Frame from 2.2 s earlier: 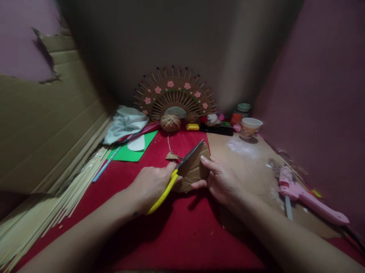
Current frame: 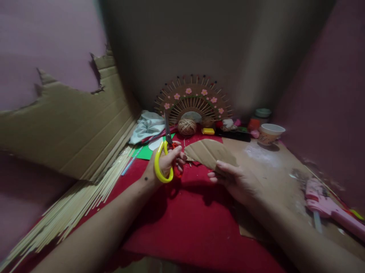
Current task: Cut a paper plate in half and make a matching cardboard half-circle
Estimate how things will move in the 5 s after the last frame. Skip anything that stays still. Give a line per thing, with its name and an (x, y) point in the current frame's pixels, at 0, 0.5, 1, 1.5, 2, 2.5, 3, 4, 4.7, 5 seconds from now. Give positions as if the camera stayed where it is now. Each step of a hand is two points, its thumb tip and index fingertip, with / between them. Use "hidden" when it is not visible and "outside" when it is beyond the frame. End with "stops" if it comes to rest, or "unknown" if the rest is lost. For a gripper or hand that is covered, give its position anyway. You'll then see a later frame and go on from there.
yellow-handled scissors: (168, 144) (184, 155) (184, 157) (184, 158) (193, 164) (197, 170) (198, 169) (196, 168) stops
brown cardboard half-circle: (210, 155) (227, 143) (224, 147) (225, 147) (239, 144) (243, 148) (241, 151) (239, 153) stops
left hand: (185, 149)/(181, 146) (183, 170)/(189, 160) (183, 171)/(186, 160) (182, 171)/(183, 168) (192, 173)/(194, 164) (196, 177)/(197, 160) (196, 178)/(200, 161) (197, 177)/(200, 162) (197, 177)/(201, 161) (194, 177)/(197, 162)
right hand: (217, 165)/(215, 162) (229, 154)/(230, 156) (226, 157)/(226, 158) (226, 158)/(227, 158) (228, 153)/(226, 151) (216, 147)/(218, 145) (218, 149)/(219, 147) (216, 151)/(218, 150) stops

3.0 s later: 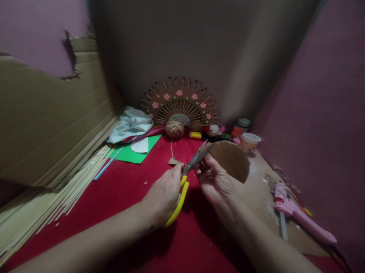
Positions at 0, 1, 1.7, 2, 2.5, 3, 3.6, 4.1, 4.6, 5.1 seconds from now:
left hand: (183, 184)/(187, 166) (184, 183)/(188, 168) (183, 183)/(189, 166) (180, 183)/(184, 167) (176, 178)/(179, 167) (174, 182)/(178, 173) (180, 184)/(185, 167) (179, 185)/(183, 164) (180, 183)/(183, 163) (182, 183)/(184, 165)

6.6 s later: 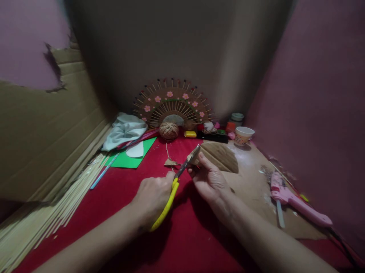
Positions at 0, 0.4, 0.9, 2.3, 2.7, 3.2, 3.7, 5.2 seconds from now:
left hand: (170, 186)/(170, 183) (172, 188)/(173, 184) (174, 186)/(178, 172) (177, 187)/(180, 173) (176, 184)/(178, 171) (173, 186)/(174, 180) (173, 186)/(175, 179) (170, 185)/(172, 181)

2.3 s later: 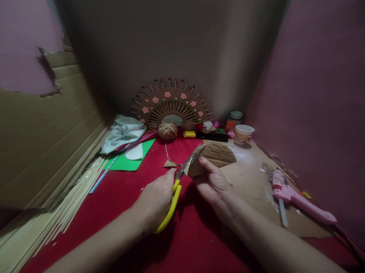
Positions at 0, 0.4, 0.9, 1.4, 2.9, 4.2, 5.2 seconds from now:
left hand: (176, 188)/(179, 174) (176, 186)/(177, 172) (173, 187)/(174, 182) (173, 187)/(174, 180) (170, 187)/(172, 182) (173, 184)/(174, 175) (172, 189)/(173, 185)
right hand: (199, 158)/(201, 153) (198, 159)/(199, 153) (197, 158)/(197, 152) (201, 154)/(202, 149) (199, 157)/(200, 150) (199, 156)/(201, 149) (206, 152)/(208, 146)

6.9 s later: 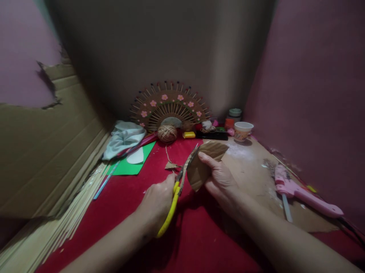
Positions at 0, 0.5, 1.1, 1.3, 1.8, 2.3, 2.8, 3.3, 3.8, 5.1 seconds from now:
brown cardboard half-circle: (205, 163) (205, 163) (204, 163) (204, 165) (204, 165) (201, 167) (201, 168) (200, 169) (200, 169) (198, 172)
left hand: (175, 190)/(177, 181) (174, 192)/(176, 186) (177, 189)/(178, 178) (173, 188)/(173, 184) (172, 190)/(172, 190) (177, 194)/(179, 173) (176, 191)/(175, 167) (176, 190)/(178, 177) (173, 191)/(174, 183) (173, 189)/(175, 181)

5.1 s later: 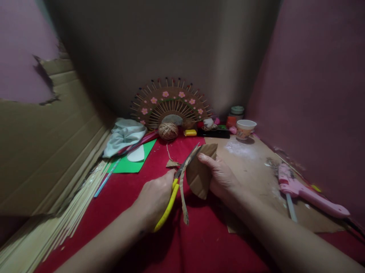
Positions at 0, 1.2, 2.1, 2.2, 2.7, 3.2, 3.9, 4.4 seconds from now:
brown cardboard half-circle: (200, 171) (199, 172) (199, 173) (199, 173) (199, 172) (198, 175) (199, 176) (200, 178)
left hand: (174, 187)/(176, 180) (177, 185)/(179, 169) (169, 186)/(174, 179) (168, 186)/(174, 179) (166, 188)/(171, 182) (174, 184)/(178, 176) (165, 188)/(170, 182) (171, 190)/(175, 182)
right hand: (200, 155)/(199, 152) (199, 155)/(196, 154) (197, 157)/(195, 155) (197, 157)/(195, 156) (200, 154)/(199, 154) (198, 158)/(196, 155) (196, 159)/(194, 156) (195, 162)/(192, 159)

